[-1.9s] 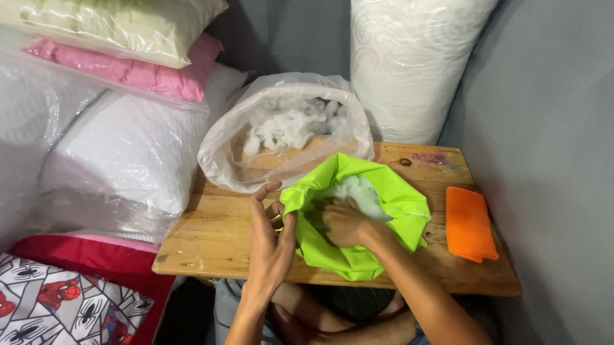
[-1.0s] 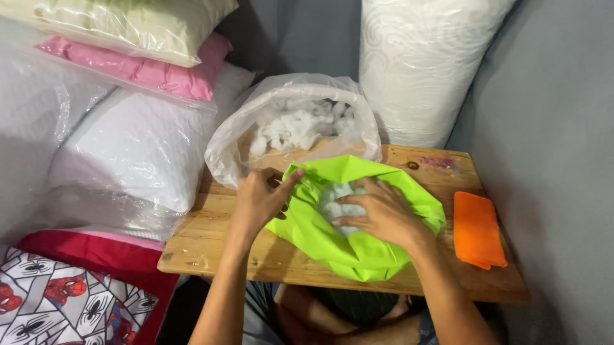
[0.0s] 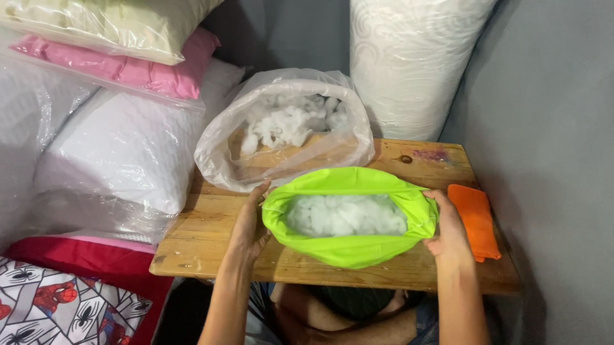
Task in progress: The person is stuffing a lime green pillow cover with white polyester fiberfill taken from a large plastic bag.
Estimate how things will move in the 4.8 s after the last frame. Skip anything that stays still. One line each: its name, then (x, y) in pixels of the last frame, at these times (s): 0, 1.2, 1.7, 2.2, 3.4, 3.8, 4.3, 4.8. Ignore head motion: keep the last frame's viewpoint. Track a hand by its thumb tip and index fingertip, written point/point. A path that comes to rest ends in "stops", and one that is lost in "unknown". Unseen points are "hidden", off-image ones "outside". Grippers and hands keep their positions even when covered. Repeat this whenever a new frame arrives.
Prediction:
lime green pillow cover: (349, 217) (347, 216) (345, 224) (357, 204) (349, 203) (348, 203) (346, 209) (348, 214)
left hand: (274, 189)/(282, 191) (304, 191)/(270, 180) (269, 220)/(293, 202) (287, 204)/(297, 167) (297, 198)/(303, 159) (288, 196)/(297, 160) (286, 206)/(297, 169) (287, 209)/(297, 175)
right hand: (419, 193)/(415, 193) (392, 212)/(391, 211) (404, 248)/(394, 231) (422, 228)/(415, 181) (310, 210)/(310, 204) (322, 212)/(312, 201) (343, 227)/(326, 198) (343, 234)/(323, 213)

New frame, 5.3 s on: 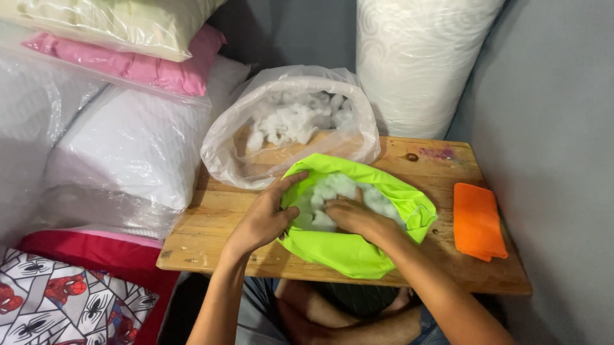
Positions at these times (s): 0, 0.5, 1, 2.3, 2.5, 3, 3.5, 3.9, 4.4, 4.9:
white fiberfill clump: hidden hidden hidden hidden hidden (266, 130) (298, 116) (268, 114) (258, 116) (275, 126)
right hand: (337, 213)/(323, 211) (352, 218)/(342, 211) (317, 229)/(311, 210) (438, 225)/(438, 223) (439, 204)/(447, 207) (449, 211)/(453, 214) (450, 209)/(454, 212) (457, 218)/(466, 214) (275, 158)/(296, 117) (319, 125)/(312, 110)

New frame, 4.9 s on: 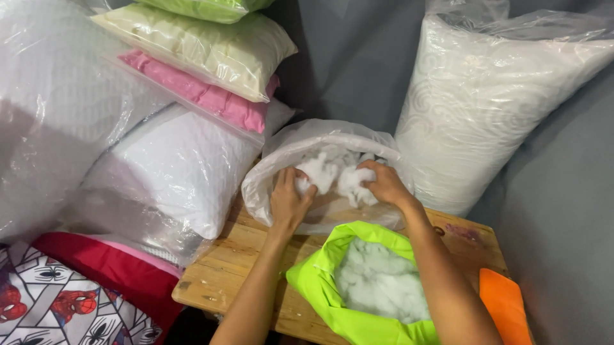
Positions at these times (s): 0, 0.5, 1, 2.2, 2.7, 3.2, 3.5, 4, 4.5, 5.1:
white fiberfill clump: (321, 176) (334, 178) (322, 178) (325, 179) (331, 178) (389, 210) (387, 235) (403, 263) (441, 287) (416, 294)
left hand: (311, 188)/(301, 179) (334, 192)/(314, 156) (312, 189)/(302, 166) (322, 188)/(304, 170) (323, 186)/(305, 168) (334, 185)/(305, 157) (317, 193)/(312, 182) (380, 267)/(385, 236) (387, 269)/(386, 250) (411, 292)/(415, 283)
right hand: (362, 184)/(357, 168) (344, 176)/(344, 168) (349, 146)/(338, 157) (379, 274)/(365, 262) (348, 190)/(352, 179) (379, 213)/(383, 197) (380, 239)/(389, 231) (397, 267)/(404, 267) (428, 277)/(436, 276) (424, 295)/(422, 289)

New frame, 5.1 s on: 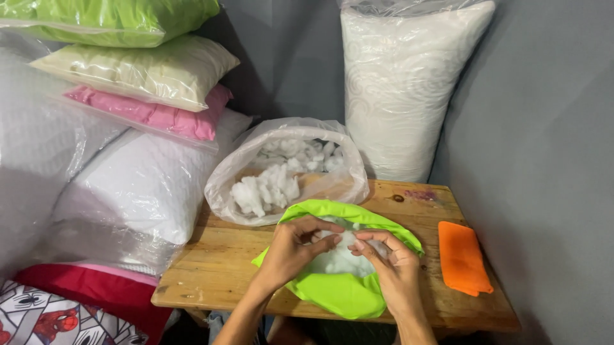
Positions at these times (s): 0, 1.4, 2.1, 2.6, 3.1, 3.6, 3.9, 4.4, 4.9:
white fiberfill tuft: hidden hidden (278, 183) (279, 168) (286, 164) (282, 168) (276, 168) (293, 147) (294, 173)
left hand: (341, 239)/(344, 232) (300, 219)/(300, 216) (293, 185)/(276, 174) (273, 155)/(272, 154) (266, 154)/(269, 157) (274, 161)/(274, 158) (279, 168)/(272, 154) (282, 174)/(280, 158) (286, 163)/(285, 156)
right hand: (358, 242)/(357, 238) (341, 234)/(331, 233) (357, 221)/(349, 215) (274, 183)/(290, 147) (288, 170)/(288, 156) (277, 166)/(276, 146) (284, 161)/(282, 154) (298, 144)/(299, 140) (302, 176)/(303, 170)

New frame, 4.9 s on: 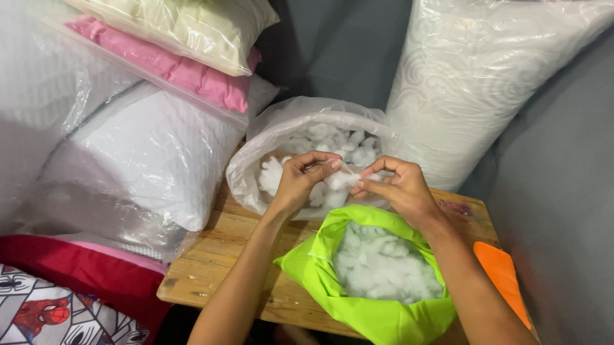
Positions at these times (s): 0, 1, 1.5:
white fiberfill tuft: (347, 178) (394, 242) hidden
left hand: (340, 165)/(337, 155) (340, 235)/(353, 241) (356, 227)/(342, 201)
right hand: (358, 185)/(359, 177) (408, 249)/(411, 248) (381, 248)/(376, 240)

